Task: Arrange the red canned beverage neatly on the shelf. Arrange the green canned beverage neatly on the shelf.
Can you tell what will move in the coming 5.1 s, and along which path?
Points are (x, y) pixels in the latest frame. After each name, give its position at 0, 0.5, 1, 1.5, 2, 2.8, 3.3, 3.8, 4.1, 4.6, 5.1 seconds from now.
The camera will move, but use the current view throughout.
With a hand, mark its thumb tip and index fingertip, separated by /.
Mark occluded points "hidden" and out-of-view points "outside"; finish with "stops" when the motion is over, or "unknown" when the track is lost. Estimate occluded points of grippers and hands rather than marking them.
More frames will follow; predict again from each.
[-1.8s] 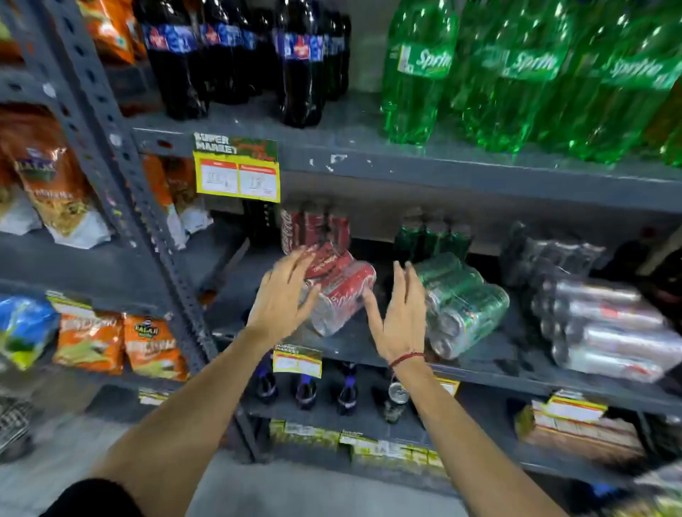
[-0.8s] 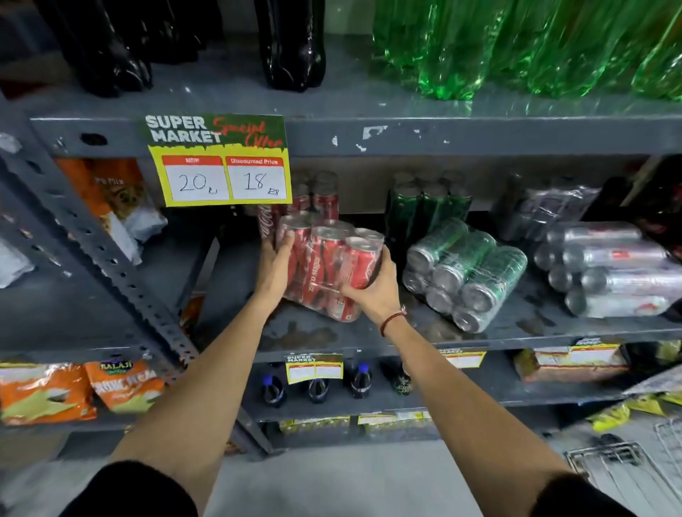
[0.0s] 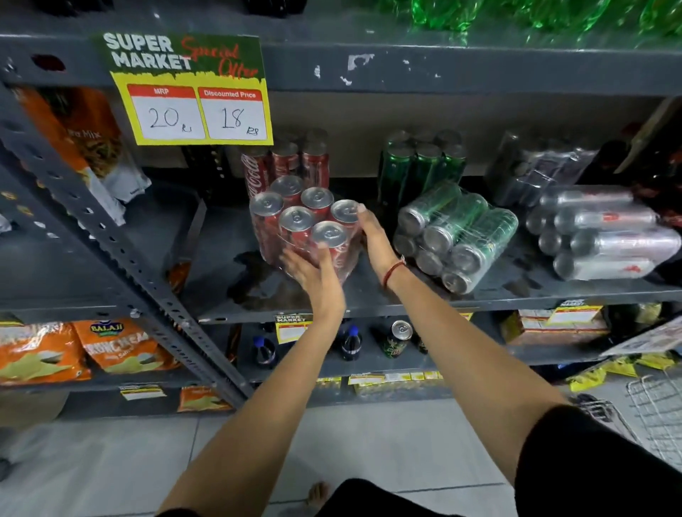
red Coca-Cola can six-pack: (306, 226) (284, 231) (283, 226) (279, 229) (263, 231) stops
green can six-pack: (456, 236) (456, 236) (456, 236) (456, 236) (445, 238) (431, 220) (426, 228) (433, 229) (434, 230) (429, 227) (429, 223)
left hand: (323, 240)/(288, 245) (227, 223)/(243, 236) (264, 217)/(239, 240) (241, 211)/(253, 217) (394, 167)/(377, 153) (428, 206)/(410, 216) (420, 250)/(393, 230) (466, 248)/(430, 240) (459, 214)/(417, 216) (471, 249)/(421, 245) (416, 206)/(411, 214)
right hand: (351, 205)/(345, 213) (307, 213)/(326, 213) (313, 190)/(330, 194) (313, 214)/(331, 224) (496, 209)/(526, 215) (476, 219)/(490, 212) (474, 259)/(500, 210) (515, 183)/(496, 189) (504, 210)/(490, 223) (475, 178)/(483, 178) (481, 206)/(493, 203)

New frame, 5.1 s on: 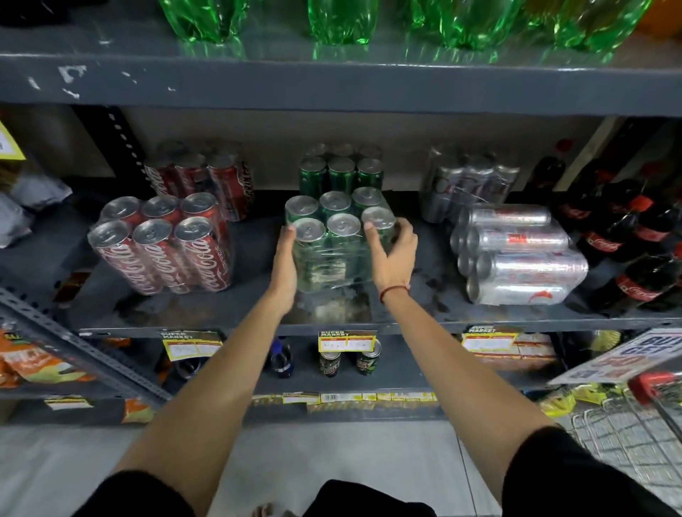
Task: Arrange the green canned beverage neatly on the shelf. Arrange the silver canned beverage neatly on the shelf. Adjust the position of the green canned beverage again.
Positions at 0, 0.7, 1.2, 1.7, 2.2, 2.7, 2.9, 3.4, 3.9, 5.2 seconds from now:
silver Diet Coke can six-pack: (519, 255) (512, 254) (503, 261) (521, 245) (517, 245) (500, 243) (496, 242) (496, 240) (492, 244) (514, 266)
left hand: (297, 223)/(307, 230) (435, 184)/(409, 170) (533, 211)/(512, 207) (517, 179)/(488, 184) (497, 246)/(478, 237) (465, 211)/(474, 228) (457, 235)/(439, 233) (483, 281)/(446, 236) (469, 296)/(441, 255) (406, 289)/(393, 271)
right hand: (368, 224)/(391, 220) (544, 235)/(567, 242) (568, 249)/(561, 284) (540, 240)/(574, 230) (588, 241)/(581, 238) (527, 273)/(517, 267) (577, 248)/(561, 250) (569, 230)/(551, 232) (511, 294)/(535, 262) (488, 317)/(498, 313)

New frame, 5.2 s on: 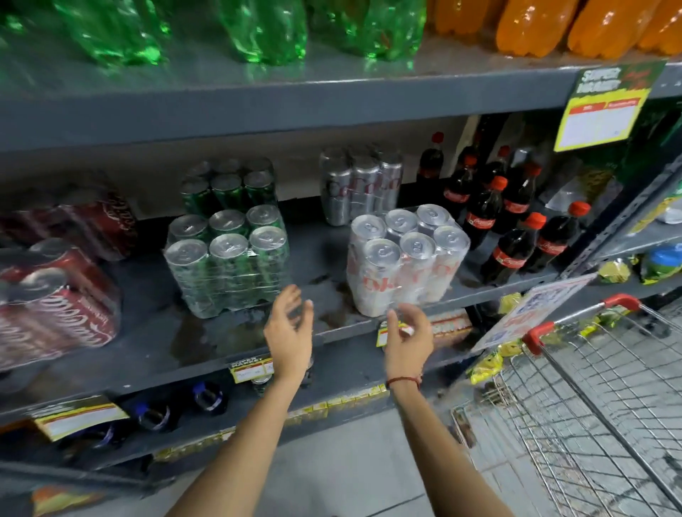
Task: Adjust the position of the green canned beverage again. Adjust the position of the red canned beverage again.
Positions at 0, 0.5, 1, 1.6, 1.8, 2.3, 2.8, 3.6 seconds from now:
red Coca-Cola can six-pack: (51, 304) (51, 304) (51, 304) (51, 304) (51, 304) (51, 304) (43, 300) (45, 332)
green can six-pack: (227, 259) (234, 258) (246, 280) (246, 292) stops
left hand: (309, 301)/(294, 285) (222, 300)/(187, 280) (229, 341)/(186, 300) (224, 351)/(183, 314) (217, 351)/(184, 312) outside (20, 369)/outside (2, 411)/outside
right hand: (391, 311)/(399, 306) (258, 301)/(298, 259) (281, 329)/(304, 284) (280, 342)/(300, 298) (274, 343)/(305, 305) (108, 353)/(136, 324) (77, 358)/(105, 309) (84, 390)/(114, 340)

